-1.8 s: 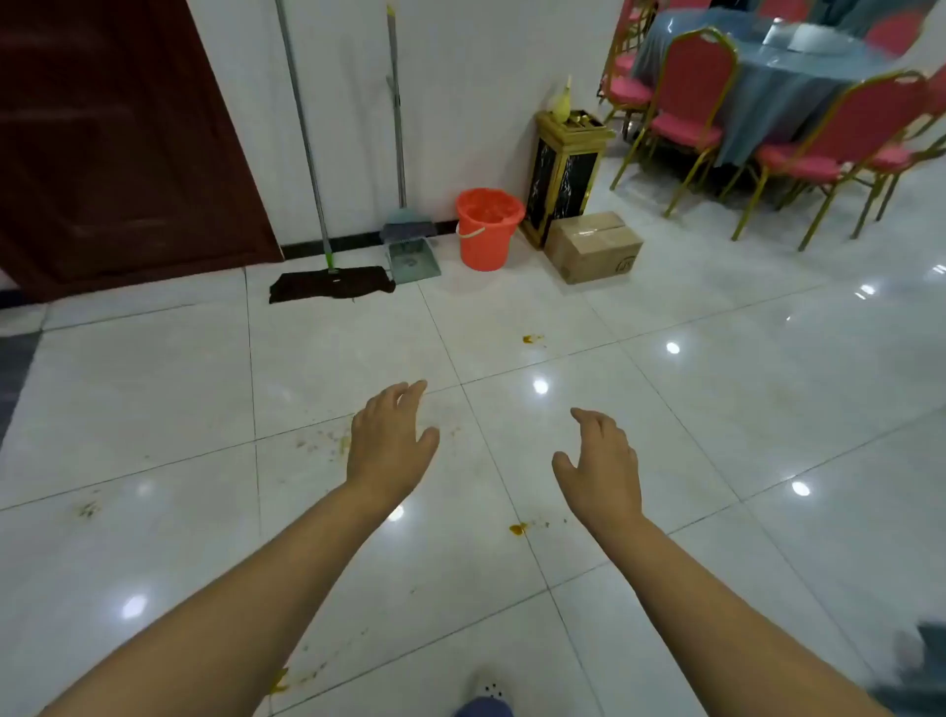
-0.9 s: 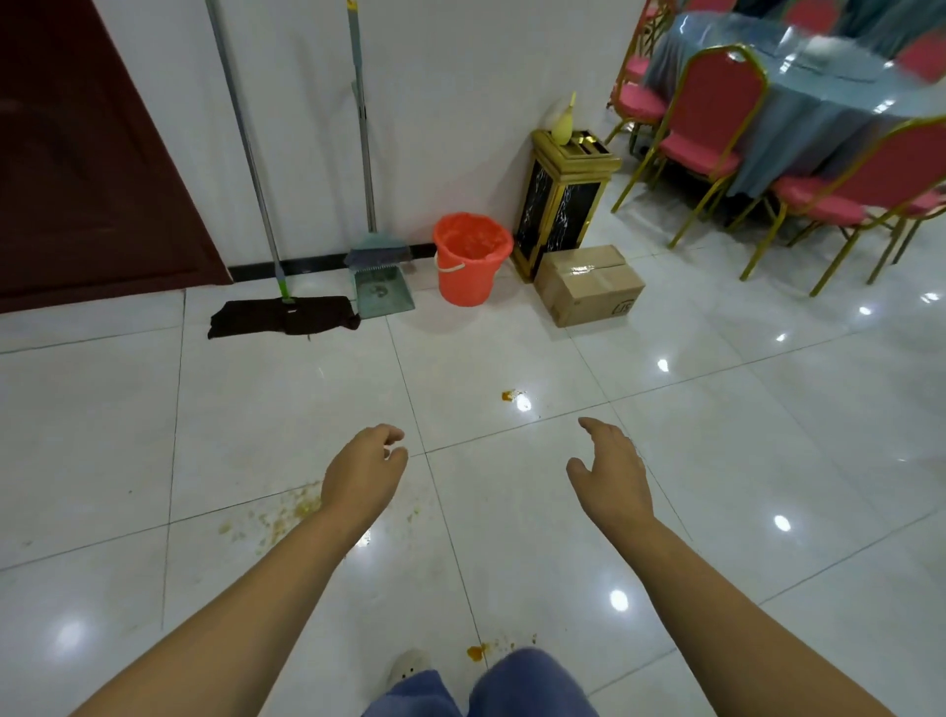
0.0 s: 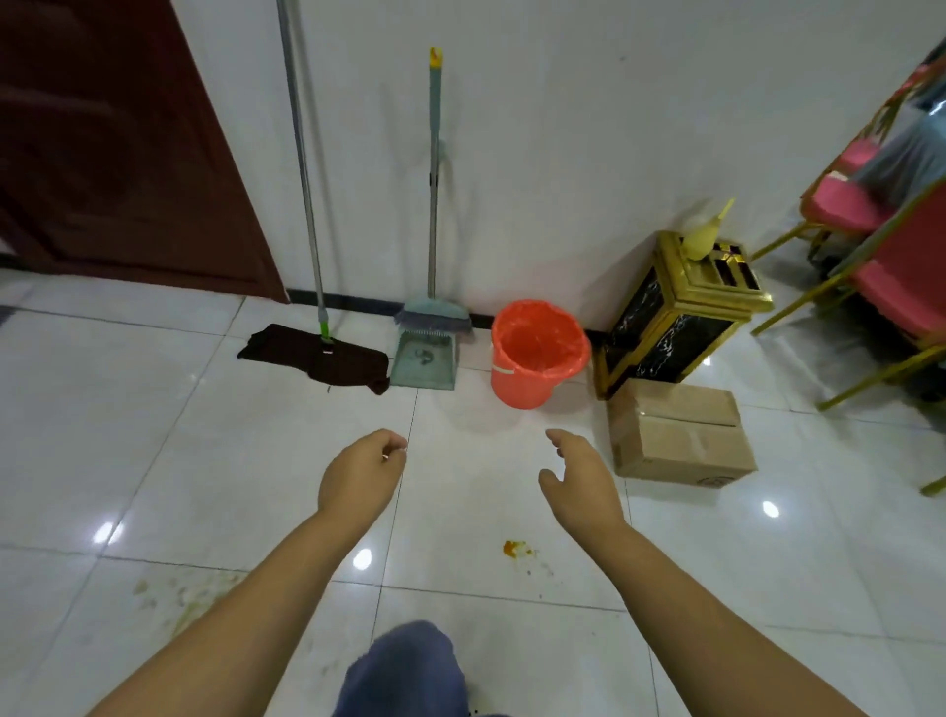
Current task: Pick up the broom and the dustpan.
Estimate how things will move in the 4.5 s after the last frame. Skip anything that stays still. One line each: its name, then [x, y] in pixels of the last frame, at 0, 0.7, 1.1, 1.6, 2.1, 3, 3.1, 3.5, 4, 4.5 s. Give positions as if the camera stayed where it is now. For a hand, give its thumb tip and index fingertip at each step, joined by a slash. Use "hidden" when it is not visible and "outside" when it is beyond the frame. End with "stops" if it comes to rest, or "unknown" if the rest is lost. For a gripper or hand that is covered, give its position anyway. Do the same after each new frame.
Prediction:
teal broom with yellow tip: [433, 214] [433, 214] [433, 214] [429, 223] [418, 223] [364, 280] [363, 288] [364, 296] [350, 315] [321, 354]
teal long-handled dustpan: [426, 355] [426, 355] [426, 355] [426, 355] [426, 355] [352, 246] [345, 254] [339, 265] [351, 278] [301, 282]
left hand: [395, 445]/[404, 439] [405, 206]/[411, 210] [408, 147]/[412, 150] [420, 125]/[419, 128] [413, 136]/[410, 129] [373, 184]/[373, 186] [369, 195]/[369, 196] [377, 208]/[374, 205] [383, 242]/[378, 261] [355, 277]/[353, 295]
right hand: [545, 469]/[548, 429] [488, 212]/[484, 195] [457, 140]/[452, 123] [428, 104]/[429, 101] [415, 96]/[420, 100] [359, 159]/[362, 154] [371, 170]/[361, 166] [347, 172]/[361, 191] [345, 190]/[352, 183] [358, 225]/[344, 243]

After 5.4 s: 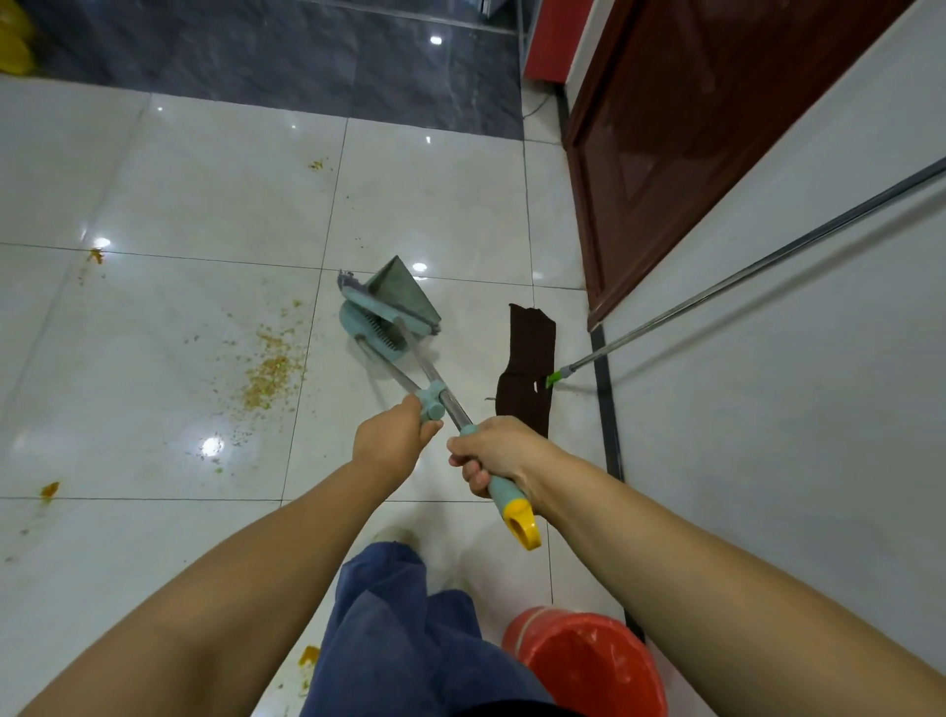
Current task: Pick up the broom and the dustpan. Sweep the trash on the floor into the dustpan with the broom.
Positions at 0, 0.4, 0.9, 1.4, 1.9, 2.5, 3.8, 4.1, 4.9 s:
teal broom with yellow tip: [443, 392] [426, 363] [369, 339] [264, 343] [181, 422] [47, 662] [80, 445] [0, 502] [136, 305]
teal long-handled dustpan: [392, 308] [350, 351] [310, 367] [143, 377] outside outside outside outside outside
left hand: [436, 412]/[415, 410] [399, 398]/[377, 408] [276, 383]/[262, 407] [73, 383]/[82, 419] outside outside outside outside outside
right hand: [452, 448]/[458, 452] [426, 434]/[440, 419] [386, 392]/[393, 387] [293, 368]/[289, 366] [220, 424]/[221, 429] [92, 642]/[90, 645] [127, 403]/[112, 412] [46, 467]/[46, 471] [167, 277]/[168, 289]

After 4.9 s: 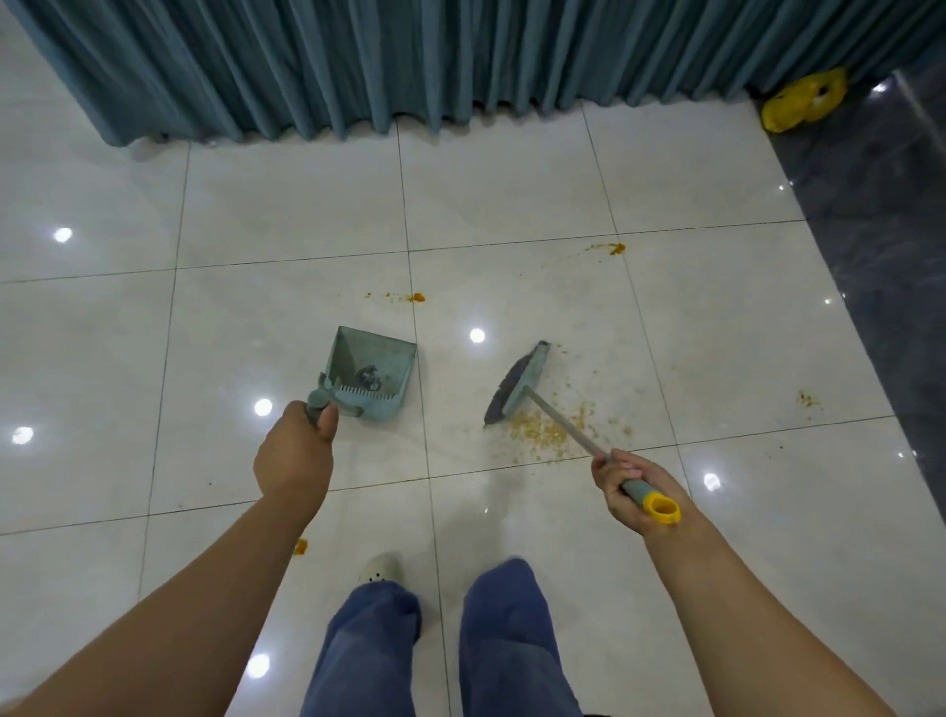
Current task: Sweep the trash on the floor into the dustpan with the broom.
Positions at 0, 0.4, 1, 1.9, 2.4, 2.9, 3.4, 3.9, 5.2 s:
teal broom with yellow tip: [573, 432] [566, 482] [586, 501] [507, 662] [695, 620] [771, 619] [741, 697] [801, 630] [695, 674]
teal long-handled dustpan: [368, 374] [408, 370] [417, 393] [445, 461] [559, 503] [599, 512] [590, 512] [611, 503] [588, 423]
pile of yellow crumbs: [541, 430] [541, 430] [541, 430] [541, 430] [541, 430] [541, 430] [541, 430] [692, 521] [548, 431]
left hand: [324, 404]/[311, 430] [362, 404]/[348, 430] [383, 427]/[365, 452] [373, 491]/[363, 510] [504, 542]/[482, 579] [553, 572]/[528, 602] [539, 566]/[517, 599] [556, 545]/[530, 572] [525, 415]/[488, 434]
right hand: [613, 456]/[600, 455] [608, 510]/[603, 511] [630, 518]/[622, 524] [547, 690]/[543, 703] [738, 633]/[740, 652] [821, 632]/[838, 662] [792, 712]/outside [847, 652]/[857, 679] [662, 682]/[665, 684]

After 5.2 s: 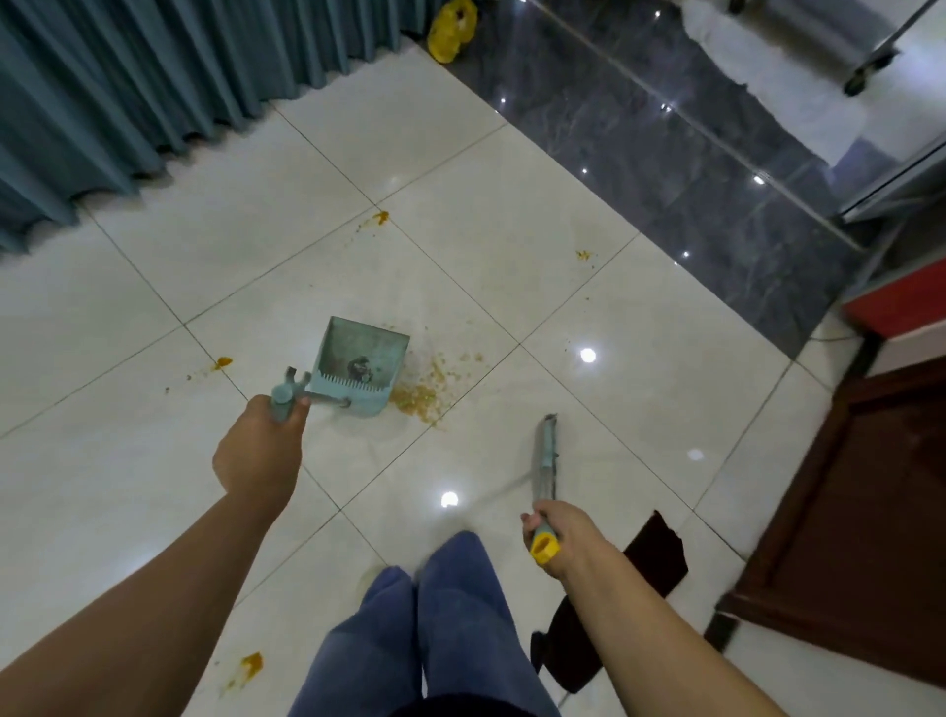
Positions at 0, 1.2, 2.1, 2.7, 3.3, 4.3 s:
teal broom with yellow tip: [545, 488] [624, 407] [526, 315] [499, 282] [502, 244] [491, 243]
teal long-handled dustpan: [359, 365] [457, 292] [468, 206] [438, 185] [393, 169] [388, 159]
left hand: [296, 392]/[280, 429] [401, 317]/[385, 343] [419, 220]/[401, 243] [382, 205]/[368, 224] [347, 187]/[335, 213] [350, 173]/[343, 205]
right hand: [530, 511]/[530, 511] [601, 422]/[606, 419] [512, 346]/[511, 339] [487, 310]/[486, 309] [496, 280]/[495, 270] [508, 263]/[503, 262]

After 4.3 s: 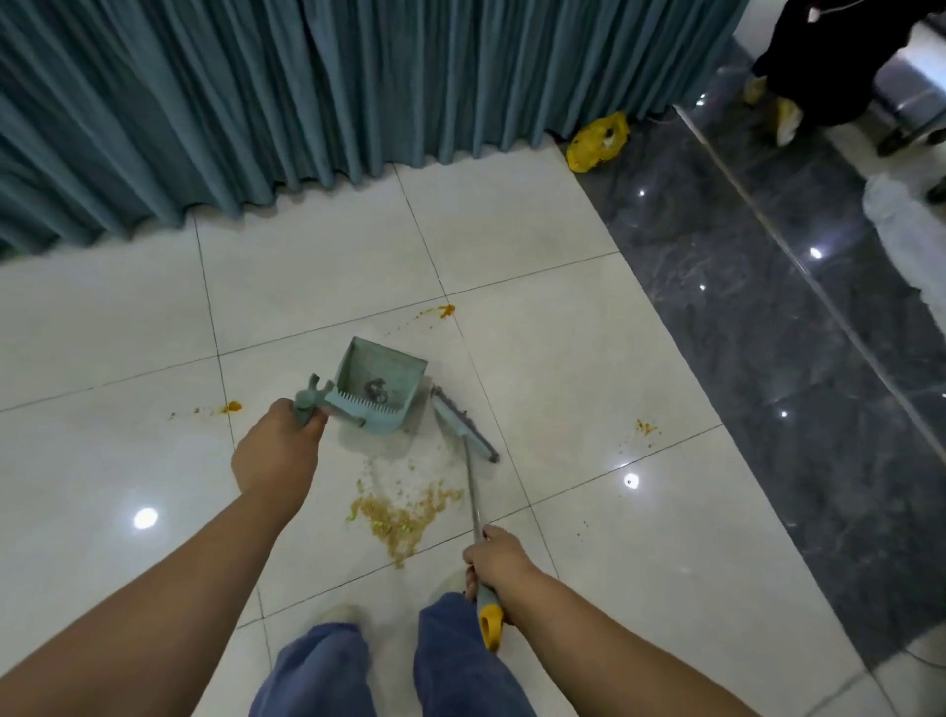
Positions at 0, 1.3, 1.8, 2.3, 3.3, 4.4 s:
teal broom with yellow tip: [475, 504] [400, 577] [368, 538] [415, 624] [536, 626] outside
teal long-handled dustpan: [377, 386] [193, 607] [143, 668] [162, 710] outside outside
pile of yellow crumbs: [399, 520] [399, 520] [399, 520] [384, 544] [423, 670] [369, 595]
left hand: [317, 401]/[296, 432] [123, 654]/[113, 701] outside outside outside outside
right hand: [477, 553]/[482, 528] [432, 626]/[423, 615] [389, 572]/[389, 563] [476, 674]/[456, 629] [571, 663]/[562, 657] outside

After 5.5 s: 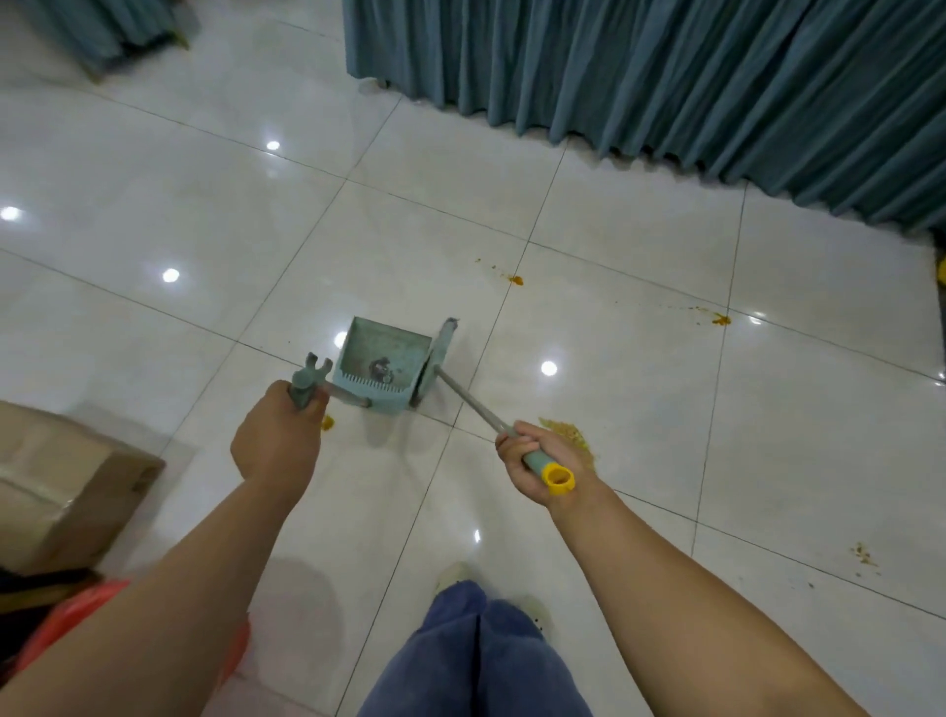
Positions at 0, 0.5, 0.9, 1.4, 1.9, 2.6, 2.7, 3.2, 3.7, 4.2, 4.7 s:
teal broom with yellow tip: [483, 411] [555, 457] [644, 496] [626, 532] [484, 616] [563, 550] [581, 546] [623, 534] [603, 482] [644, 495] [701, 448]
teal long-handled dustpan: [380, 364] [379, 381] [484, 407] [525, 408] [462, 428] [468, 433] [477, 425] [491, 419] [475, 408] [511, 412] [570, 423]
left hand: [314, 380]/[299, 411] [328, 404]/[313, 437] [405, 418]/[391, 450] [436, 417]/[408, 445] [381, 452]/[350, 480] [384, 456]/[356, 487] [393, 444]/[367, 469] [424, 397]/[394, 420] [435, 374]/[402, 393] [472, 368]/[441, 381] [529, 359]/[485, 376]
right hand: [513, 425]/[505, 431] [602, 484]/[591, 482] [695, 538]/[677, 531] [669, 557]/[667, 568] [514, 623]/[517, 632] [614, 550]/[611, 564] [637, 553]/[630, 567] [681, 554]/[669, 564] [646, 509]/[632, 507] [693, 534]/[685, 540] [714, 486]/[702, 479]

